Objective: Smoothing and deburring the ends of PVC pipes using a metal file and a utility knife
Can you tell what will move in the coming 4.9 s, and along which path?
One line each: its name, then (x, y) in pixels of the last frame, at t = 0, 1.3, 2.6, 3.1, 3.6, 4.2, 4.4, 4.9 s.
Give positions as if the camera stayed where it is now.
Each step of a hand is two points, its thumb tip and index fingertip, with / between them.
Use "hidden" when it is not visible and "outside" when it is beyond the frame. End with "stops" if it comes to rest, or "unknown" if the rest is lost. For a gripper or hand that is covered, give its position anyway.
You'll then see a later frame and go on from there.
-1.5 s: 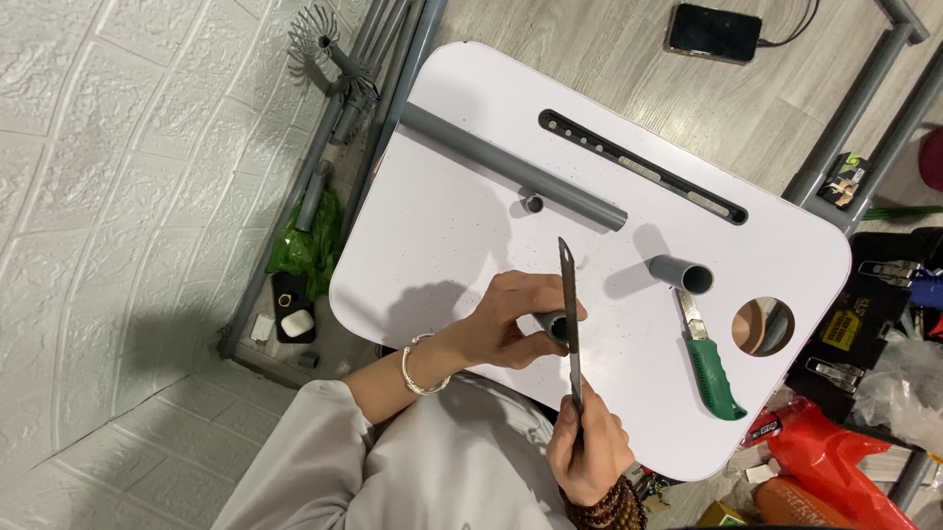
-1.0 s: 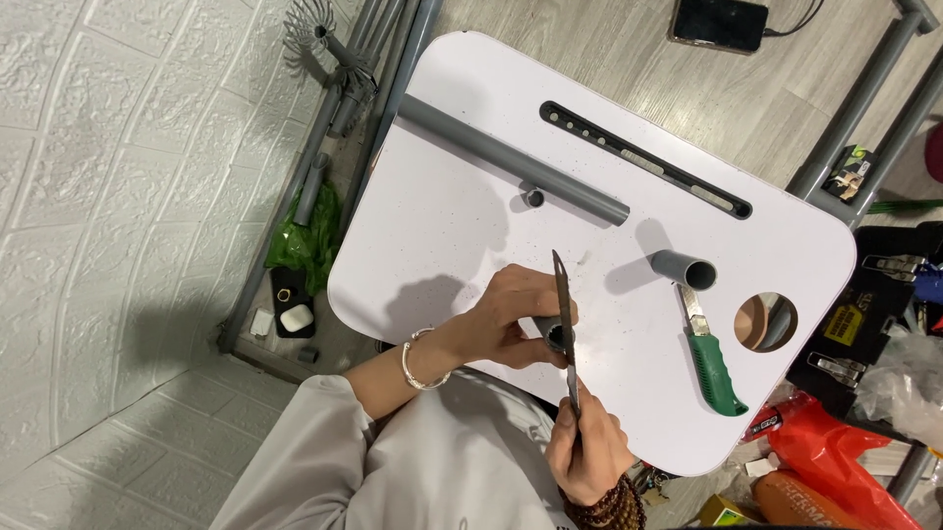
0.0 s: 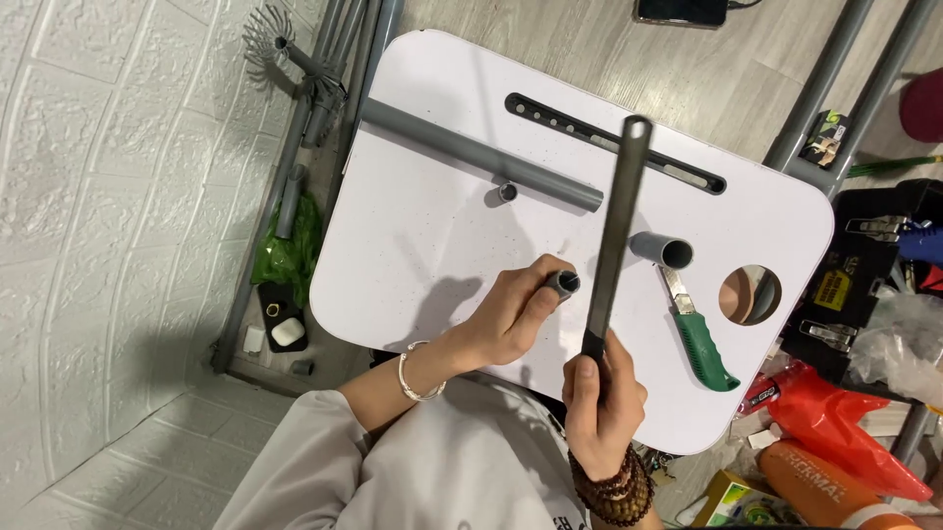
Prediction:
long metal file with black handle: (614, 247) (575, 281) (570, 307) (565, 304) (570, 321) (568, 327) (573, 322) (573, 299)
short narrow gray PVC pipe: (554, 281) (543, 261) (537, 267) (540, 277) (541, 294) (540, 299) (543, 298) (560, 309)
left hand: (553, 289)/(568, 292) (542, 263)/(570, 248) (534, 269)/(565, 257) (544, 287)/(575, 267) (555, 317)/(575, 289) (564, 316)/(572, 296) (568, 314)/(572, 293) (560, 303)/(569, 320)
right hand: (589, 363)/(602, 324) (573, 378)/(594, 340) (572, 382)/(587, 352) (571, 385)/(585, 355) (568, 391)/(586, 369) (568, 393)/(585, 373) (569, 390)/(587, 370) (568, 385)/(589, 355)

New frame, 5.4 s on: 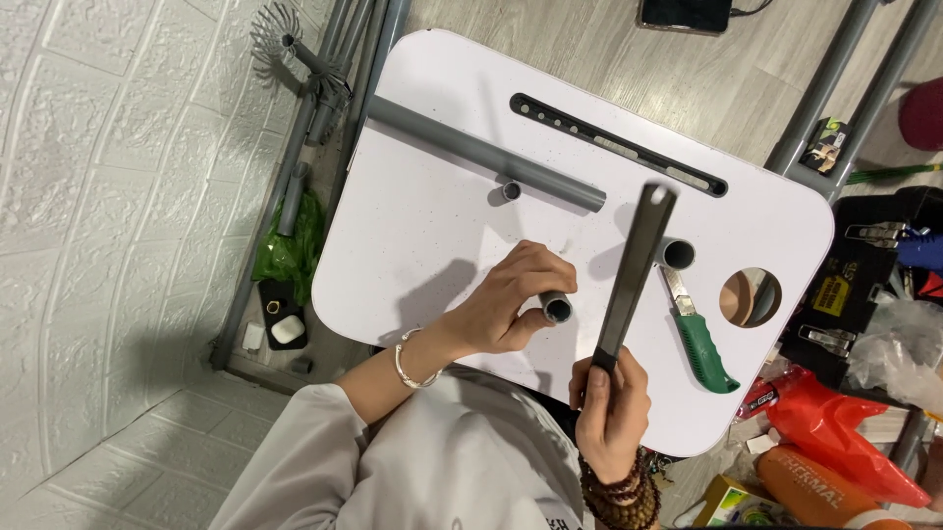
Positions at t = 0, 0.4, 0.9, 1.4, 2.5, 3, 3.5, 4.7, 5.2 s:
long metal file with black handle: (626, 291) (616, 287) (584, 311) (570, 321) (565, 323) (564, 319) (562, 317) (543, 305) (542, 304)
left hand: (554, 315)/(570, 290) (543, 315)/(576, 276) (550, 301)/(567, 278) stops
right hand: (599, 378)/(611, 343) (593, 386)/(602, 348) (602, 386)/(609, 353) (640, 373)/(632, 340) (648, 378)/(632, 339) (647, 376)/(629, 336) (645, 374)/(628, 334) (624, 359)/(606, 320) (623, 355)/(609, 316)

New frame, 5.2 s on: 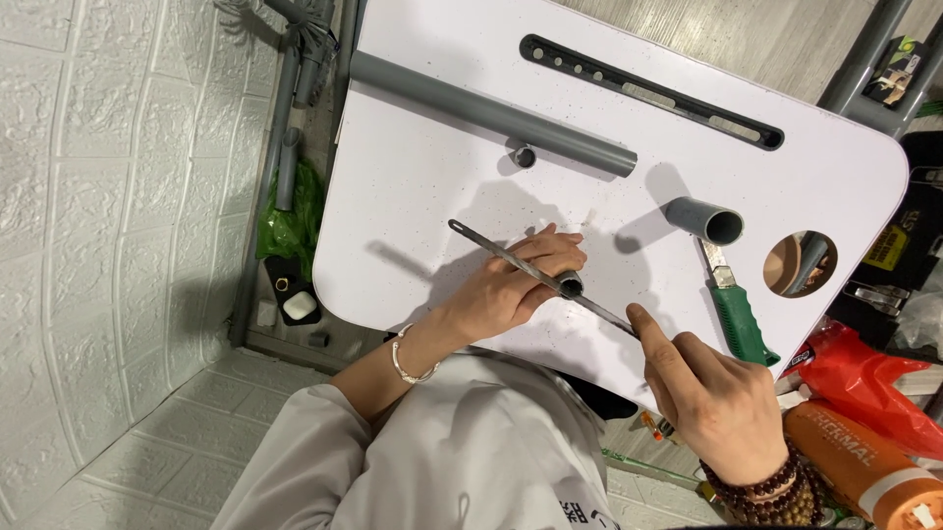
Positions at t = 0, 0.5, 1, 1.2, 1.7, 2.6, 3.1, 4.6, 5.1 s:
long metal file with black handle: (561, 290) (556, 286) (557, 287) (560, 289) (577, 289) (581, 293) (593, 284) (591, 256) (597, 263)
short narrow gray PVC pipe: (564, 280) (565, 280) (568, 283) (567, 282) (553, 271) (557, 273) (565, 264) (561, 253) (559, 250)
left hand: (564, 284)/(581, 263) (562, 288)/(582, 263) (565, 283)/(580, 267) (566, 286)/(580, 269) (552, 278)/(569, 261) (559, 277)/(569, 262) (567, 274)/(583, 244) (578, 270)/(573, 245) (577, 267)/(572, 242)
right hand: (654, 345)/(639, 304) (650, 344)/(633, 305) (650, 348)/(633, 307) (649, 352)/(636, 310) (665, 353)/(653, 310) (664, 357)/(654, 316) (670, 355)/(661, 312) (643, 327)/(643, 280) (657, 332)/(654, 289)

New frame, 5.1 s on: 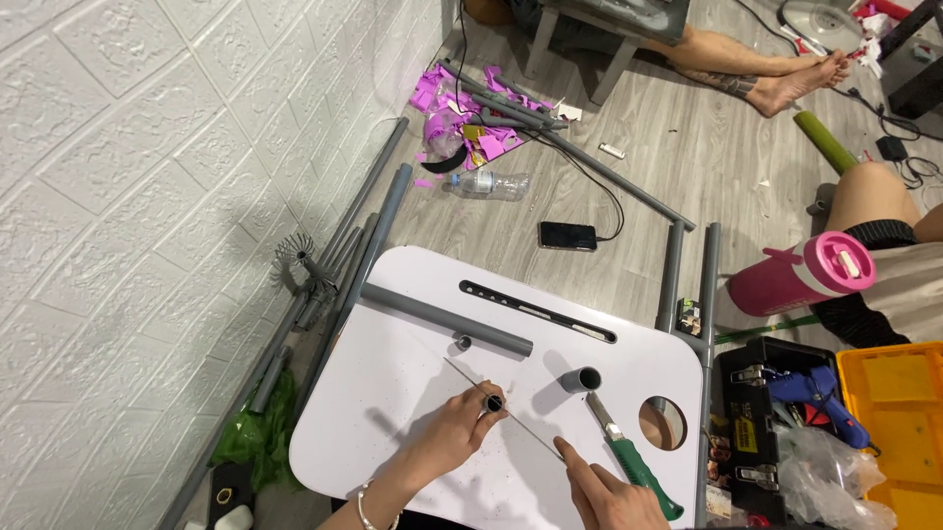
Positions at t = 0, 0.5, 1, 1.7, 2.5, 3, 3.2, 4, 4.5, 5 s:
long metal file with black handle: (519, 421) (496, 413) (499, 414) (503, 423) (501, 426) (503, 433) (499, 427) (506, 415) (513, 421) (521, 426)
left hand: (502, 413)/(498, 402) (496, 419)/(498, 406) (500, 420)/(503, 409) (497, 414)/(498, 414) (496, 413)/(495, 410) (494, 417)/(499, 414) (494, 418)/(499, 412) (484, 428)/(497, 404) (488, 414)/(496, 403) (496, 409)/(493, 398)
right hand: (574, 479)/(560, 436) (555, 474)/(540, 430) (548, 472)/(539, 431) (545, 478)/(538, 441) (544, 480)/(541, 443) (552, 489)/(546, 448) (541, 479)/(536, 443) (538, 474)/(536, 437) (544, 487)/(543, 450) (543, 488)/(541, 453)

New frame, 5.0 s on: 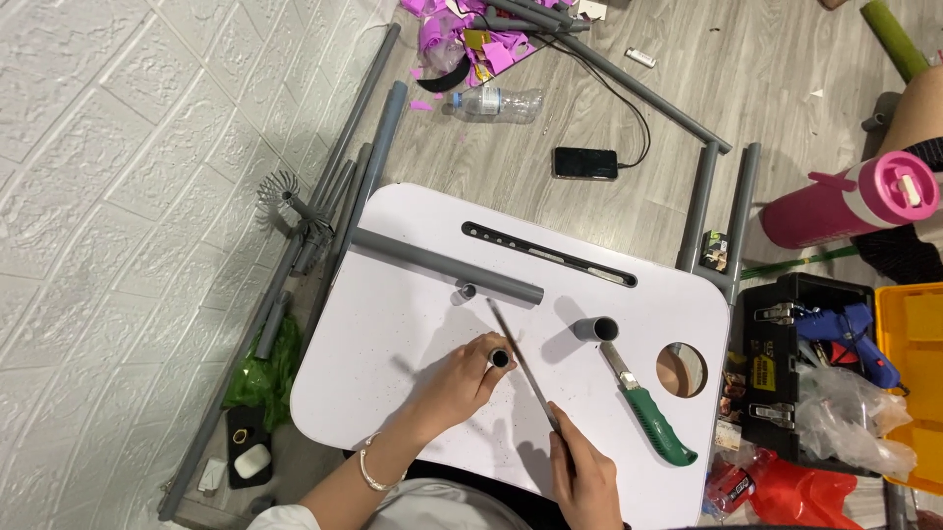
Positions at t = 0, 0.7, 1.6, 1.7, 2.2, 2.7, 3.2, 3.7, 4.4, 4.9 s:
long metal file with black handle: (530, 378) (599, 303) (657, 212) (661, 230) (646, 231) (650, 217) (649, 217) (602, 272) (665, 237) (672, 204)
short narrow gray PVC pipe: (495, 359) (502, 308) (565, 274) (564, 284) (566, 297) (571, 288) (571, 285) (558, 329) (565, 300) (567, 269)
left hand: (504, 364)/(501, 351) (519, 321)/(512, 320) (611, 304)/(598, 263) (614, 320)/(589, 292) (616, 333)/(586, 300) (621, 319)/(585, 288) (618, 318)/(585, 281) (587, 359)/(600, 329) (601, 333)/(594, 294) (609, 293)/(587, 252)
right hand: (554, 441)/(552, 407) (619, 382)/(601, 370) (631, 354)/(616, 306) (633, 364)/(613, 333) (621, 362)/(605, 341) (624, 348)/(610, 327) (622, 349)/(608, 331) (592, 376)/(588, 352) (604, 366)/(606, 334) (612, 334)/(594, 315)

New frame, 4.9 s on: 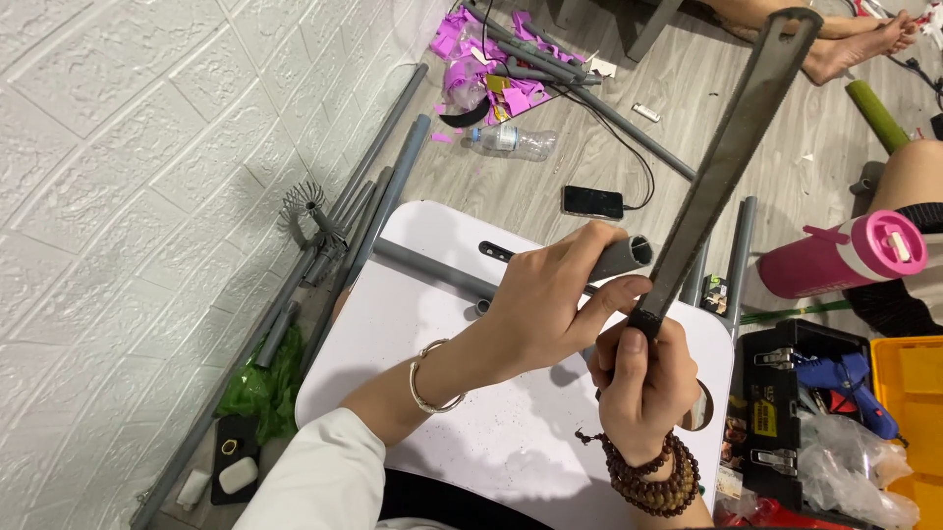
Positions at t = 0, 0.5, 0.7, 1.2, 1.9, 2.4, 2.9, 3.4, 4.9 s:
long metal file with black handle: (698, 213) (681, 211) (675, 213) (666, 220) (654, 219) (655, 219) (662, 218) (757, 203) (487, 330)
short narrow gray PVC pipe: (601, 265) (598, 260) (598, 257) (602, 262) (604, 259) (606, 260) (608, 263) (634, 305) hidden
left hand: (643, 286)/(620, 251) (637, 274)/(616, 245) (628, 267)/(615, 248) (628, 271)/(613, 241) (618, 260)/(608, 251) (621, 261)/(609, 256) (623, 266)/(607, 256) (656, 313)/(628, 300) unknown
right hand: (638, 334)/(619, 319) (635, 326)/(614, 309) (627, 326)/(607, 303) (633, 312)/(611, 330) (618, 304)/(606, 328) (619, 305)/(605, 330) (623, 303)/(604, 327) (693, 289)/(662, 301) (466, 366)/(445, 337)

